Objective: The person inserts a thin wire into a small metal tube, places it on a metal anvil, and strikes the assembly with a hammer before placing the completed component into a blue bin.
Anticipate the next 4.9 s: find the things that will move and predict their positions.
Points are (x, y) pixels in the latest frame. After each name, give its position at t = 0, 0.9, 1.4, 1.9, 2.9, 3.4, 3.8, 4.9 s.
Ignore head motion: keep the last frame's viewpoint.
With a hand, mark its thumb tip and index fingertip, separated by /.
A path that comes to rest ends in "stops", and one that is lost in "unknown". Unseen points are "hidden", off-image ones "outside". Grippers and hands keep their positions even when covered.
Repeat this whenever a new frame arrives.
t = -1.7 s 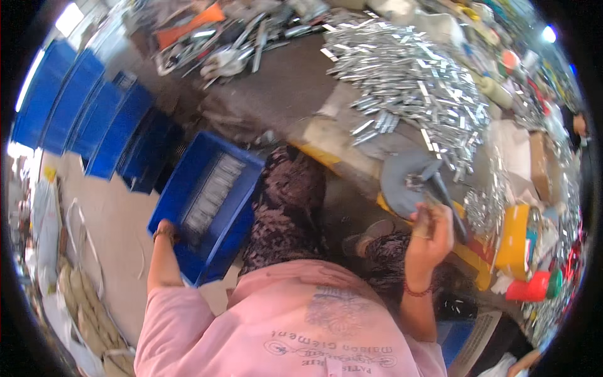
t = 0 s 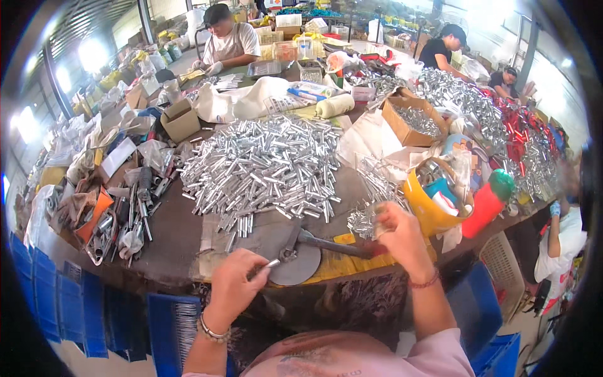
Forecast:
hammer with dark handle: (326, 245) (326, 245) (326, 245) (326, 245) (326, 245) (326, 245) (326, 245) (307, 232)
right hand: (374, 228)/(376, 212) (319, 266)/(316, 265) (312, 266)/(310, 265) (307, 266)/(307, 267) (356, 233)/(353, 231) (300, 259)/(292, 253) (288, 268)/(280, 256) (328, 242)/(318, 233)

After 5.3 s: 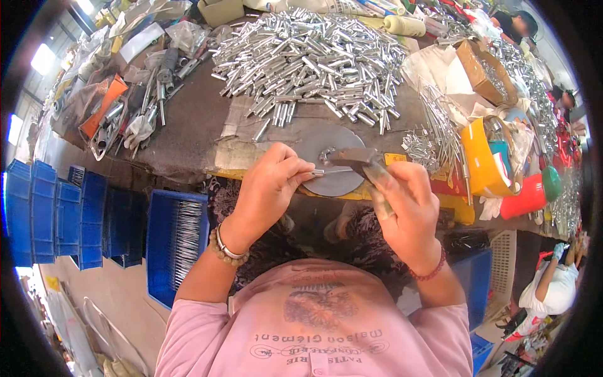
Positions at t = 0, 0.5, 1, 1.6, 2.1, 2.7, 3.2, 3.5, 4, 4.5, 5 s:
hammer with dark handle: (363, 163) (359, 146) (373, 149) stops
small silver metal tube: (316, 172) (315, 173) (315, 174) (287, 182) (167, 245) (174, 280) (180, 280) (180, 280) hidden hidden hidden
thin metal wire: (339, 171) (341, 173) (330, 202) (307, 212) (191, 256) (189, 282) (194, 284) (194, 284) hidden hidden hidden
small silver metal tube: (262, 129) (262, 129) (262, 129) (262, 129) (262, 129) (262, 129) (262, 129) (262, 129) (262, 129) (262, 129) (280, 139)
left hand: (307, 177)/(308, 167) (306, 178)/(308, 167) (299, 184)/(301, 162) (295, 199)/(280, 168) (169, 259)/(164, 238) (194, 305)/(180, 306) (196, 306)/(181, 307) (196, 305)/(180, 307) (183, 302)/(169, 301) (256, 132)/(254, 113) (284, 146)/(285, 127)
right hand: (374, 193)/(367, 171) (371, 167)/(364, 147) (342, 226)/(338, 211) (319, 233)/(312, 222) (210, 265)/(206, 262) (196, 287)/(196, 284) (201, 286)/(201, 283) (197, 284)/(197, 280) (227, 240)/(221, 237) (347, 224)/(336, 213) (441, 133)/(440, 123)

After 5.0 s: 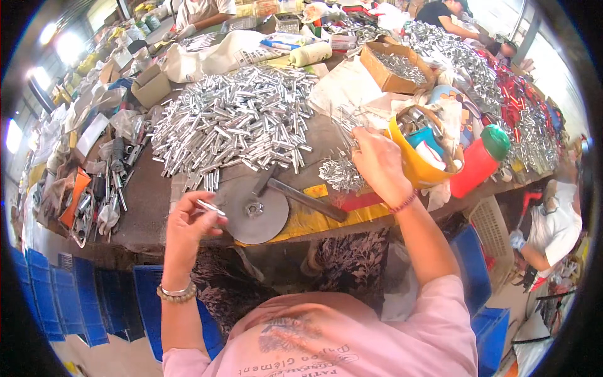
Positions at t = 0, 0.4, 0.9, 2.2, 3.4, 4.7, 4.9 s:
hammer with dark handle: (296, 195) (296, 195) (296, 195) (296, 195) (296, 195) (278, 183) (292, 190)
small silver metal tube: (211, 207) (236, 223) (243, 223) (251, 226) stops
left hand: (215, 212)/(212, 196) (239, 228)/(236, 218) (242, 230)/(238, 220) (243, 233)/(241, 225) stops
right hand: (361, 148)/(358, 139) (363, 151)/(356, 138) (281, 217)/(263, 205) (272, 223)/(265, 221) (279, 204)/(269, 198) (286, 203)/(269, 187) (311, 201)/(292, 183)

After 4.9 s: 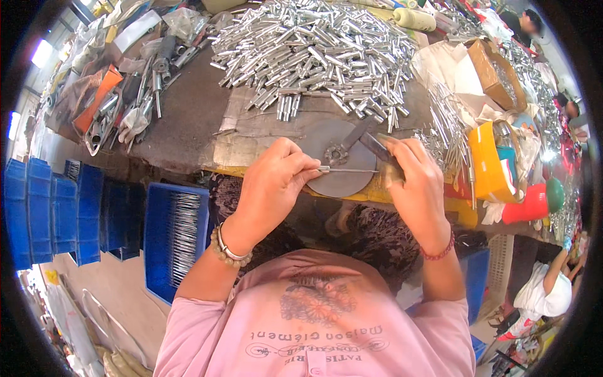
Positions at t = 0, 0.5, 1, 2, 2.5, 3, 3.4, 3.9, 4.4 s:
hammer with dark handle: (375, 147) (358, 177) (375, 155) stops
small silver metal tube: (322, 169) (324, 170) (321, 174) (272, 176) hidden hidden hidden hidden hidden
thin metal wire: (354, 171) (341, 173) (351, 179) (289, 218) (186, 285) hidden hidden hidden hidden
left hand: (316, 175)/(312, 167) (314, 173)/(315, 162) (310, 177)/(312, 165) (280, 197)/(262, 167) (166, 274)/(161, 272) (178, 276)/(179, 278) (171, 274)/(171, 275) (187, 124)/(187, 118) (235, 109)/(237, 89)
right hand: (395, 168)/(387, 142) (373, 194)/(361, 178) (376, 180)/(373, 166) (332, 217)/(325, 204) (368, 167)/(365, 153) (371, 176)/(366, 163) (354, 188)/(353, 186) (340, 192)/(342, 188) (446, 155)/(446, 145)

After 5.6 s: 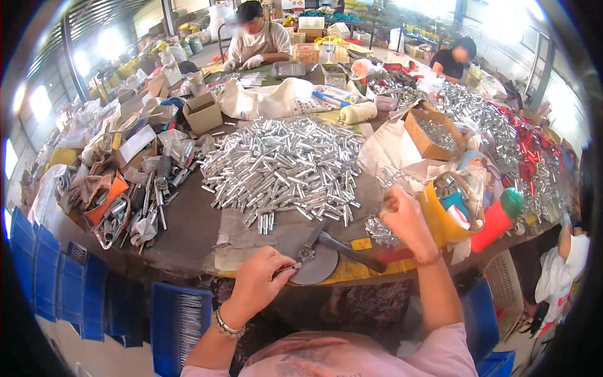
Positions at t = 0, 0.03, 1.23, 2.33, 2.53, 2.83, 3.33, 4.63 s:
right hand: (383, 212)/(383, 201) (374, 216)/(374, 206) (332, 262)/(332, 264) (372, 233)/(372, 227) (374, 232)/(375, 229) (375, 230)/(373, 227) (382, 226)/(379, 223) (370, 228)/(368, 225)

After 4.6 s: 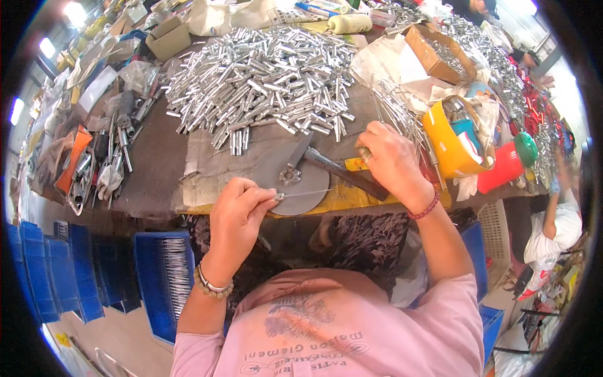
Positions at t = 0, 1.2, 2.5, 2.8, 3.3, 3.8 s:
hammer with dark handle: (335, 169) (335, 169) (311, 186) (320, 166) (331, 164) (331, 164)
thin metal wire: (307, 193) hidden (301, 191) (307, 193) (299, 223) (288, 236)
left hand: (270, 202)/(270, 192) (275, 202)/(273, 193) (274, 200)/(273, 189) (271, 200)/(273, 191) (268, 210)/(258, 184) (279, 216)/(252, 185)
right hand: (366, 149)/(364, 145) (291, 186)/(275, 168) (335, 201)/(319, 189) (338, 183)/(325, 164) (310, 243)/(305, 234) (307, 243)/(297, 226)

